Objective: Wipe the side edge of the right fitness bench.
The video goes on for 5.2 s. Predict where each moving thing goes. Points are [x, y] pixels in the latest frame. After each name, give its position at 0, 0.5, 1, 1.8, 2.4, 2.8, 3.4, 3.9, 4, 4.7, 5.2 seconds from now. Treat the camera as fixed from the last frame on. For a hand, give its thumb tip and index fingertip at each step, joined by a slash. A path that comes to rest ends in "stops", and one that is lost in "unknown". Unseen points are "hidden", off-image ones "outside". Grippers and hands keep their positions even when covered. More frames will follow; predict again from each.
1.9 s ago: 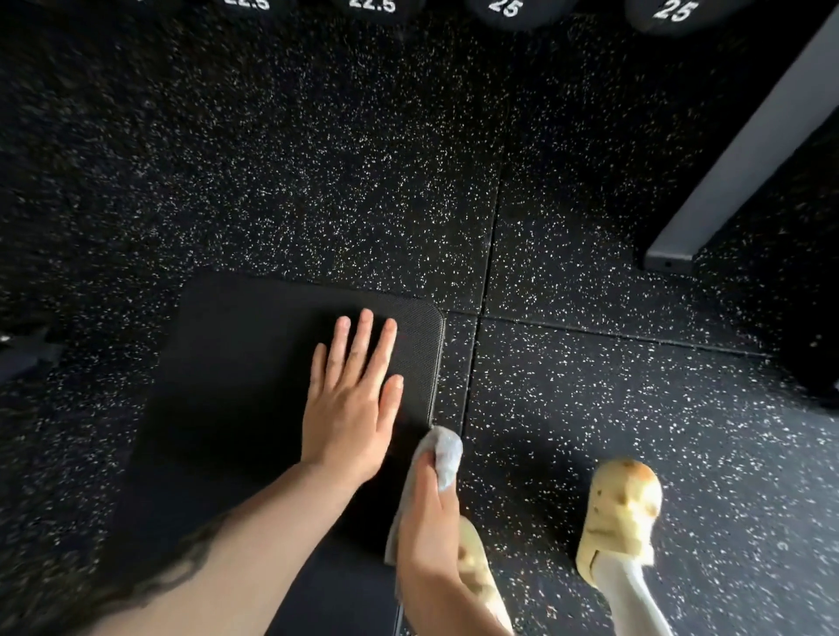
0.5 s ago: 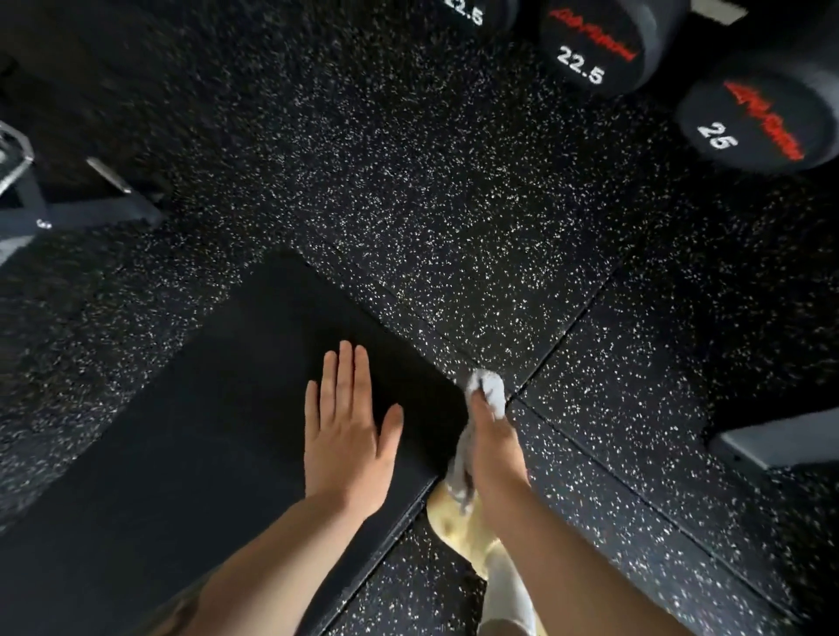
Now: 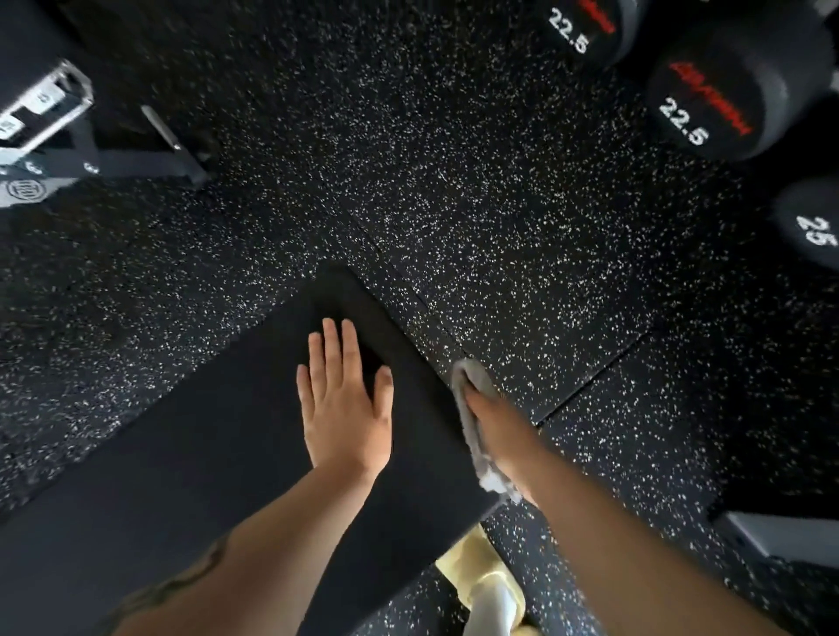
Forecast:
grey cleaning cloth: [476, 422] [466, 407] [470, 408] [384, 314] [404, 337] [365, 291] [349, 282] [276, 315] [281, 313] [232, 357] [247, 354]
left hand: [377, 365]/[339, 320] [350, 358]/[307, 321] [336, 339]/[285, 322] [339, 335]/[289, 322] [338, 331]/[283, 321] [313, 329]/[260, 330] [286, 335]/[227, 352] [187, 372]/[135, 401] [186, 370]/[131, 405] [181, 394]/[140, 448] [203, 402]/[158, 454]
right hand: [452, 379]/[439, 403] [444, 364]/[442, 380] [452, 362]/[449, 392] [369, 290]/[362, 311] [384, 307]/[377, 333] [344, 264]/[343, 292] [323, 286]/[328, 294] [247, 330]/[259, 349] [248, 327]/[289, 343] [223, 371]/[200, 379] [230, 371]/[217, 374]

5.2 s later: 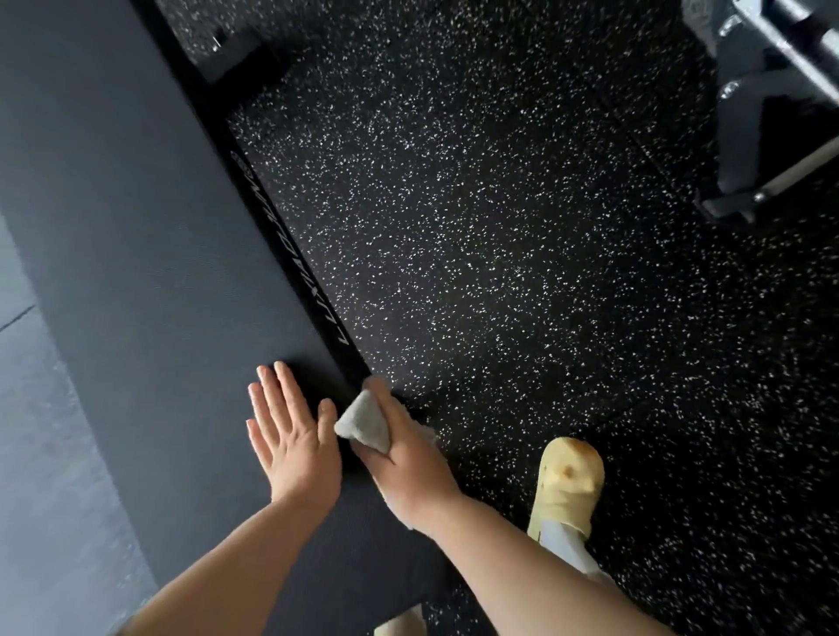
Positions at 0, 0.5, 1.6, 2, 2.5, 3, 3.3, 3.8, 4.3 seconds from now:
grey cleaning cloth: [374, 433] [368, 422] [357, 401] [313, 328] [295, 291] [280, 268] [302, 303] [296, 284] [259, 231]
left hand: [321, 401]/[272, 364] [320, 398]/[271, 361] [315, 415]/[269, 370] [268, 318]/[240, 279] [235, 238]/[198, 204] [224, 215]/[189, 181] [225, 218]/[182, 181] [225, 224]/[197, 189] [191, 165]/[174, 131]
right hand: [347, 434]/[369, 379] [345, 425]/[356, 379] [335, 395]/[341, 364] [294, 324]/[289, 309] [271, 290]/[277, 267] [257, 263]/[263, 238] [259, 290]/[299, 274] [254, 279]/[294, 249] [224, 224]/[262, 204]

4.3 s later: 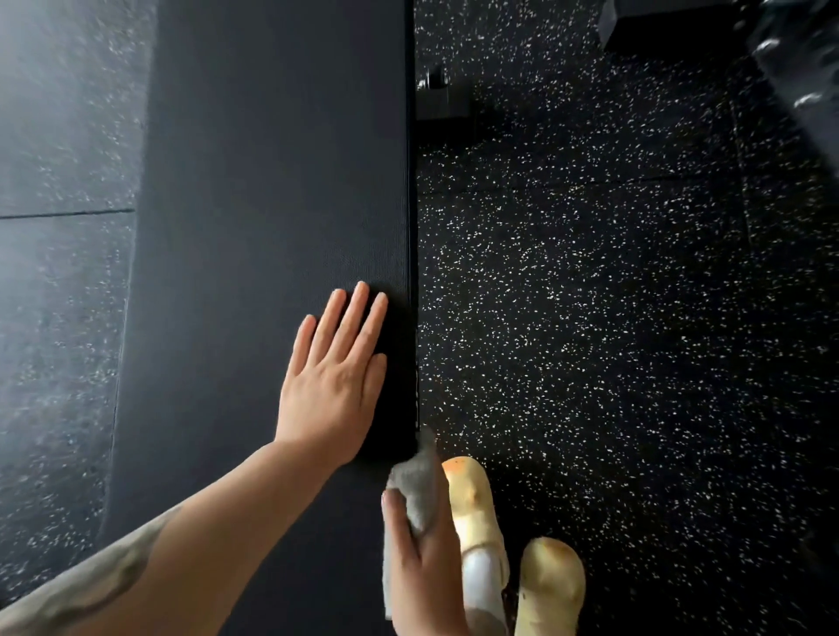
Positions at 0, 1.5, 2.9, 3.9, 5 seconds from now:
grey cleaning cloth: [412, 498] [420, 356] [408, 179] [411, 72] outside
left hand: [374, 353]/[375, 297] [370, 229]/[364, 183] [367, 139]/[363, 98] [366, 109]/[362, 65] outside
right hand: [381, 483]/[421, 428] [390, 335]/[391, 308] [384, 159]/[397, 146] [391, 57]/[386, 60] outside

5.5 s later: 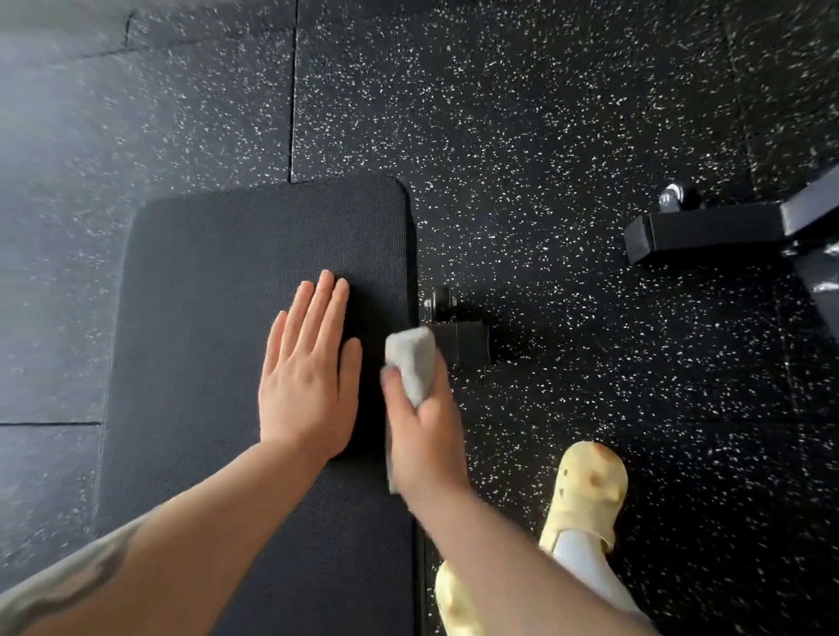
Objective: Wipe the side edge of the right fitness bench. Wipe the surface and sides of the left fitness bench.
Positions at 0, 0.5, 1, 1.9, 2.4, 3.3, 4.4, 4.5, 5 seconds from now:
grey cleaning cloth: [409, 380] [407, 311] [418, 256] outside outside outside outside outside outside
left hand: [348, 338]/[337, 282] [353, 242]/[340, 194] [357, 243]/[344, 196] outside outside outside outside outside outside
right hand: [384, 369]/[408, 338] [383, 296]/[396, 267] [398, 246]/[413, 222] outside outside outside outside outside outside

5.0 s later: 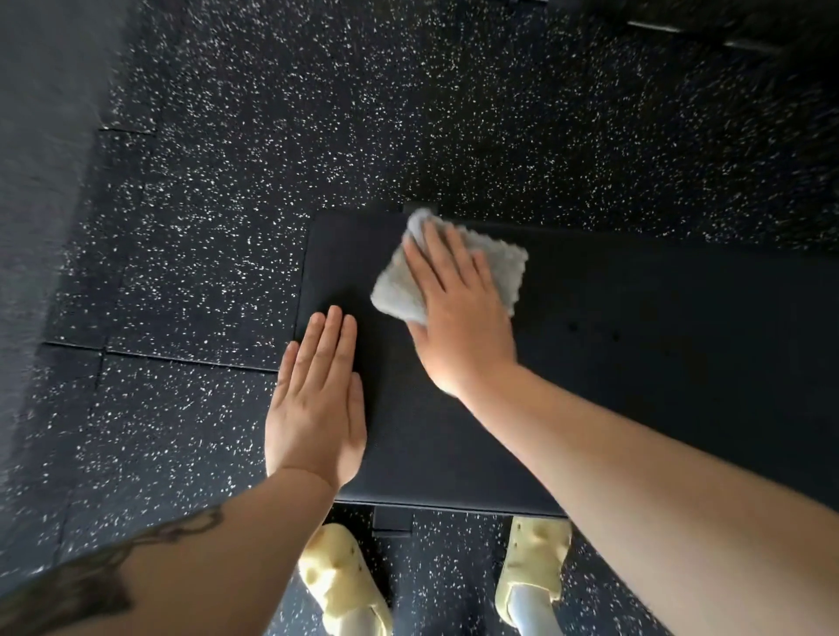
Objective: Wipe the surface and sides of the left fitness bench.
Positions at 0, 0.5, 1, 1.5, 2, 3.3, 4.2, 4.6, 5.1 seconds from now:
grey cleaning cloth: [450, 271] [554, 306] [612, 316] [638, 323] [686, 335] [463, 349] [573, 358] [686, 411] outside
left hand: [349, 372]/[344, 318] [349, 372]/[340, 317] [397, 369]/[385, 312] [424, 358]/[388, 307] [423, 358]/[389, 307] [415, 378]/[393, 316] [403, 417]/[409, 353] [548, 409]/[549, 350] [668, 399]/[664, 343]
right hand: [412, 311]/[414, 235] [508, 338]/[522, 267] [573, 354]/[576, 287] [594, 360]/[609, 287] [636, 364]/[669, 298] [422, 374]/[431, 309] [520, 364]/[571, 302] [644, 430]/[675, 359] [774, 463]/[831, 401]

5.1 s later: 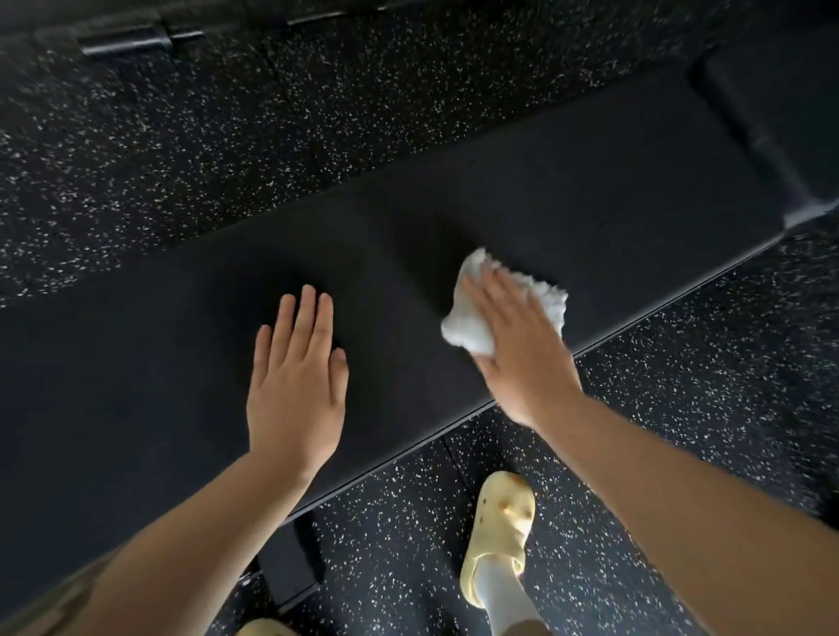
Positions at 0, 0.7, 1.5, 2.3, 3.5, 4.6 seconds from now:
grey cleaning cloth: [503, 307] [506, 218] [475, 362] [568, 218] [436, 178] [418, 209]
left hand: [335, 346]/[318, 298] [341, 338]/[320, 288] [342, 339]/[323, 291] [341, 339]/[322, 292] [371, 246]/[342, 206] [364, 209]/[329, 204]
right hand: [472, 342]/[471, 270] [457, 215]/[492, 163] [473, 415]/[430, 346] [518, 213]/[555, 169] [411, 209]/[420, 137] [384, 240]/[388, 179]

